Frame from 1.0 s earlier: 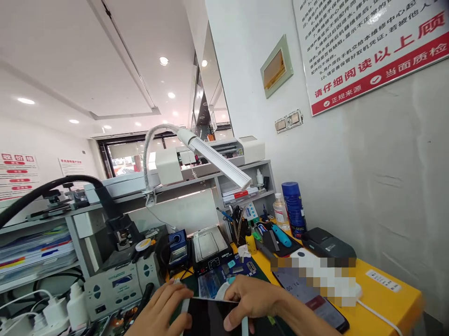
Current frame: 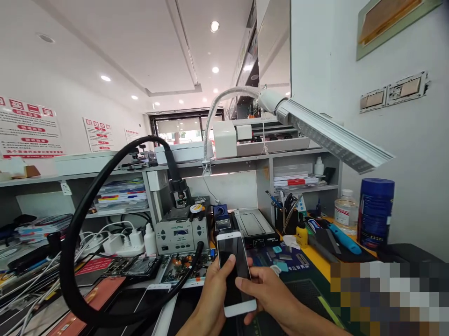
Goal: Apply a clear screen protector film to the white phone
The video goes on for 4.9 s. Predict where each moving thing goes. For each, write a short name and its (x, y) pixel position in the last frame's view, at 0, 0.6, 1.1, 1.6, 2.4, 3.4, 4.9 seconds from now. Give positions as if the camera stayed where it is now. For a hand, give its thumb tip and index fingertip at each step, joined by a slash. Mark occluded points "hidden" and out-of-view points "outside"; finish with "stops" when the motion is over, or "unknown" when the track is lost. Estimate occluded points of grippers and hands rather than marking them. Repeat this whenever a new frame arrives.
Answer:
white smartphone: (236, 273) (234, 285) (240, 293) (247, 301) (253, 311) (255, 313) (249, 293)
clear screen protector film: (236, 273) (236, 282) (256, 268) (265, 254) (250, 223) stops
left hand: (238, 254)/(240, 254) (235, 262)/(236, 262) unknown
right hand: (233, 278)/(235, 287) (235, 275)/(245, 294) (253, 255)/(260, 274) (276, 246)/(278, 241) (263, 230)/(253, 222) (259, 237)/(253, 229) outside/(257, 268)

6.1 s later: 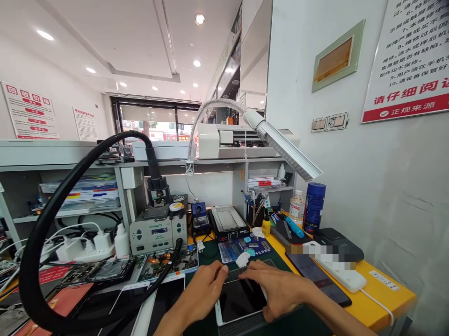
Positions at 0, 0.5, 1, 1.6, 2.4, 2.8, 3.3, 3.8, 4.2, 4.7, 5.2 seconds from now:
small white cleaning wipe: (243, 259) (242, 259) (241, 256) (233, 297) (228, 283) (214, 300) (246, 286) (239, 275) (212, 293) (236, 297) (253, 276)
left hand: (230, 265)/(224, 286) (220, 267)/(222, 277) (214, 274)/(217, 281) (210, 280)/(217, 286) (209, 285)/(217, 289) (207, 284)/(217, 280) (206, 292)/(215, 297) (208, 288)/(218, 283) (208, 285)/(216, 274) (207, 289)/(216, 295) (208, 291)/(215, 296)
right hand: (269, 321)/(239, 281) (243, 259)/(240, 251) (244, 252)/(241, 256) (242, 304)/(233, 298) (229, 318)/(223, 287) outside/(205, 307) (251, 325)/(241, 291) (239, 306)/(237, 277) outside/(203, 300) outside/(231, 302) (258, 307)/(252, 277)

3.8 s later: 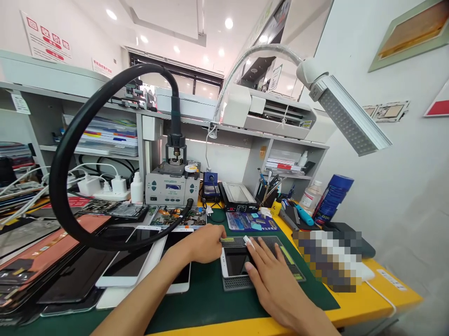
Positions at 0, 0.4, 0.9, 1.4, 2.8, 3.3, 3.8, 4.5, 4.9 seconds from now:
clear screen protector film: (239, 193) (239, 193) (239, 193) (239, 193) (239, 193) (239, 193) (241, 193) (246, 210) (242, 213)
small white cleaning wipe: (248, 241) (222, 249) (244, 258) (262, 245) (262, 254) (276, 237) (282, 239) stops
left hand: (217, 245)/(226, 243) (218, 242)/(224, 235) (216, 246)/(223, 253) (216, 248)/(222, 253) (215, 242)/(225, 244) (215, 244)/(226, 244) (215, 243)/(225, 244) (236, 206)/(232, 213) (232, 209)/(232, 210)
right hand: (246, 265)/(244, 243) (215, 284)/(212, 252) (244, 299)/(238, 261) (264, 271)/(260, 246) (255, 290)/(250, 258) (274, 223)/(268, 219) (269, 202)/(265, 196) (273, 200)/(269, 195) (273, 200)/(261, 210)

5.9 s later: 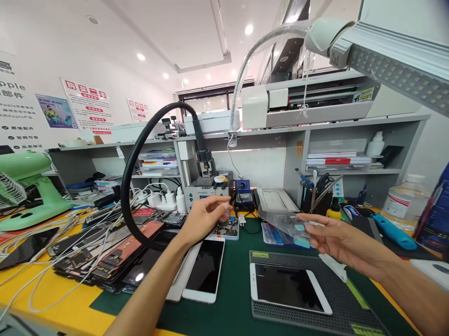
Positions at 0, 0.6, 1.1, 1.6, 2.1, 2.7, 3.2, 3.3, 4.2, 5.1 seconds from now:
clear screen protector film: (286, 225) (281, 255) (286, 268) (280, 266) (279, 271) (283, 272) (285, 273) (284, 273) (285, 276) (284, 279)
left hand: (230, 205)/(234, 201) (259, 241)/(256, 244) (259, 256)/(257, 251) (257, 263)/(256, 254) (252, 260)/(253, 255) (253, 262)/(253, 259) (256, 262)/(254, 261) (256, 262)/(253, 261) (259, 265)/(254, 267) (260, 266)/(252, 267)
right hand: (303, 229)/(295, 215) (299, 243)/(287, 235) (307, 252)/(305, 253) unknown

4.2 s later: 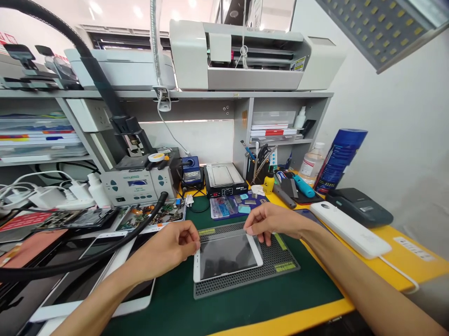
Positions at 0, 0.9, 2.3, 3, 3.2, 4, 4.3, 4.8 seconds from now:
left hand: (202, 246)/(197, 249) (203, 247)/(195, 250) (204, 252)/(196, 250) (204, 248)/(193, 252) (204, 247)/(194, 251) (206, 245)/(193, 250) (206, 245)/(191, 250) (204, 243)/(186, 257)
right hand: (247, 234)/(247, 233) (246, 237)/(246, 236) (247, 240)/(248, 238) (247, 240)/(248, 238) (248, 240)/(248, 238) (246, 227)/(248, 228) (244, 224)/(248, 229) (242, 225)/(248, 228)

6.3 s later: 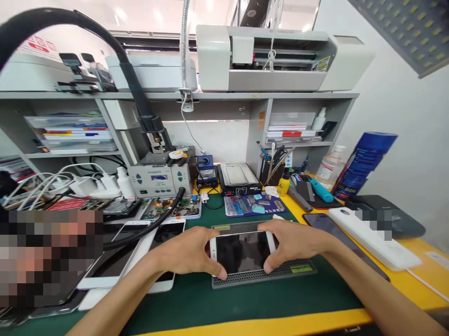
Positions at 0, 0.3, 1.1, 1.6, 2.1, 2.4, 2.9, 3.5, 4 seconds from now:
white smartphone: (243, 253) (243, 253) (240, 242) (229, 219) (238, 231) (238, 232) (236, 231) (244, 244) (244, 247)
clear screen protector film: (243, 253) (243, 253) (240, 242) (229, 219) (238, 231) (238, 232) (236, 231) (244, 244) (245, 247)
left hand: (227, 279)/(222, 261) (230, 266)/(215, 261) (223, 216)/(214, 235) (235, 216)/(232, 217) (243, 232)/(242, 222) (244, 232)/(245, 218) (242, 233)/(243, 221) (252, 248)/(251, 238) (252, 247)/(253, 239)
right hand: (268, 274)/(262, 248) (262, 267)/(263, 252) (255, 224)/(267, 244) (234, 236)/(235, 239) (244, 255)/(234, 223) (243, 231)/(239, 233) (247, 212)/(247, 241) (246, 225)/(243, 209) (256, 204)/(249, 220)

